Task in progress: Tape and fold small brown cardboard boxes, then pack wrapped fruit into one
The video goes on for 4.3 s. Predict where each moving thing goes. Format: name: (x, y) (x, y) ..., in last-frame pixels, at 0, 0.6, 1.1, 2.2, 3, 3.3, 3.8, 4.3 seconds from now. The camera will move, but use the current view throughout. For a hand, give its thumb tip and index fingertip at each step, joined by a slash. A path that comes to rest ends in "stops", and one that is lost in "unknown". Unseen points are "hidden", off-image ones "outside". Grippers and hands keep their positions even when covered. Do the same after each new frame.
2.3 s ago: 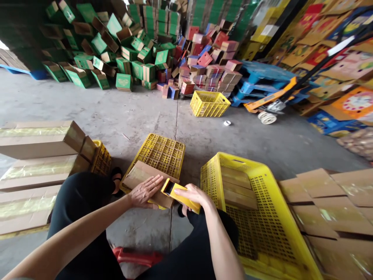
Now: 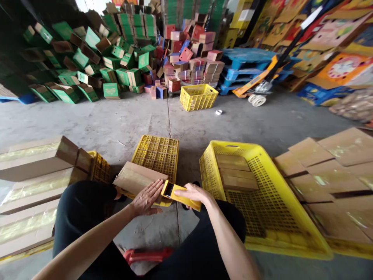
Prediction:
yellow tape dispenser: (181, 195) (188, 201) (190, 203) (190, 205) (192, 206) (187, 204) (182, 203) (181, 201)
right hand: (175, 192)/(182, 197) (183, 198)/(188, 202) (185, 200)/(191, 205) (184, 200)/(190, 206) (186, 202)/(191, 205) (180, 199)/(186, 205) (175, 196)/(181, 206) (175, 194)/(181, 196)

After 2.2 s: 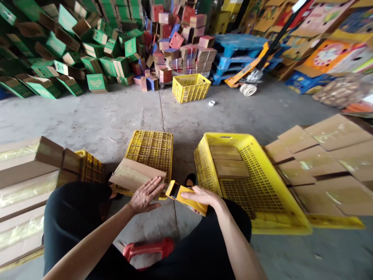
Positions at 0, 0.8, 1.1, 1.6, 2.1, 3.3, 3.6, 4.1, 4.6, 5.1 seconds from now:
small brown cardboard box: (138, 178) (139, 178) (138, 178) (137, 178) (136, 177) (137, 179) (141, 177) (143, 179) (143, 184) (142, 176)
yellow tape dispenser: (186, 198) (189, 199) (184, 197) (179, 196) (178, 194) (172, 161) (164, 156) (161, 157) stops
left hand: (161, 206)/(164, 185) (161, 206)/(164, 184) (162, 207)/(164, 183) (162, 208)/(163, 183) (162, 206)/(162, 181) (146, 190)/(146, 172) (120, 174)/(117, 164) (122, 177)/(119, 170) (139, 198)/(135, 183) (135, 196)/(135, 180)
right hand: (181, 194)/(187, 199) (183, 196)/(188, 198) (176, 194)/(183, 199) (172, 191)/(178, 200) (172, 189)/(178, 190) (166, 166)/(171, 164) (160, 161)/(162, 155) (153, 163)/(156, 158) (150, 202)/(151, 184) (154, 194)/(151, 177)

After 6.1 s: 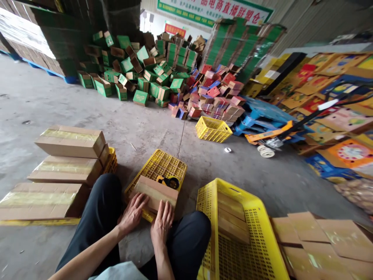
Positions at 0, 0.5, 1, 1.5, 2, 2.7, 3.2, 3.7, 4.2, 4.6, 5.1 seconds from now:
left hand: (138, 210)/(148, 198) (139, 206)/(148, 196) (145, 204)/(149, 194) (148, 194)/(152, 189) (148, 196)/(151, 187) (145, 195)/(144, 183) (146, 211)/(148, 198) (142, 209)/(148, 199) (138, 207)/(143, 194) (144, 206)/(145, 192) (145, 197)/(148, 190)
right hand: (160, 216)/(162, 201) (153, 214)/(153, 199) (154, 209)/(154, 195) (154, 198)/(154, 190) (151, 199)/(153, 189) (164, 204)/(170, 195) (154, 213)/(158, 202) (149, 208)/(148, 196) (158, 211)/(164, 202) (156, 211)/(164, 202) (150, 201)/(148, 190)

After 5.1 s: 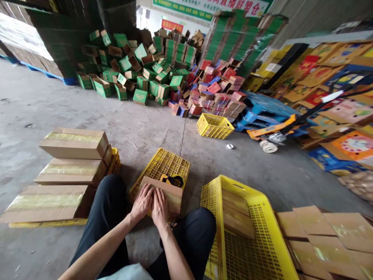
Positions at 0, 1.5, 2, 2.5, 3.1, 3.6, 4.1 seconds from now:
left hand: (150, 197)/(153, 189) (155, 204)/(157, 192) (150, 211)/(154, 199) (150, 206)/(148, 193) (155, 205)/(156, 195) (156, 195)/(155, 185) (155, 194)/(151, 181)
right hand: (155, 201)/(154, 190) (159, 204)/(162, 194) (153, 211)/(154, 199) (165, 211)/(172, 202) (156, 205)/(155, 196) (159, 197)/(158, 187) (169, 197)/(177, 189)

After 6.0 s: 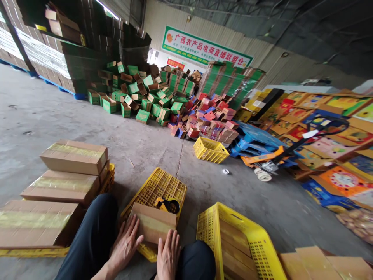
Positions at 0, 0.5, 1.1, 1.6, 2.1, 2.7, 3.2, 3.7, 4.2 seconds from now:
left hand: (141, 236)/(140, 219) (145, 231)/(145, 215) (147, 233)/(146, 216) (143, 224)/(138, 209) (149, 240)/(149, 221) (141, 225)/(141, 211) (133, 221)/(134, 209) (137, 220)/(137, 206) (141, 223)/(136, 207)
right hand: (160, 240)/(168, 230) (138, 231)/(138, 217) (161, 229)/(167, 219) (167, 231)/(175, 220) (161, 234)/(170, 224) (143, 239)/(147, 226) (130, 232)/(130, 217) (136, 223)/(136, 211) (163, 232)/(169, 222)

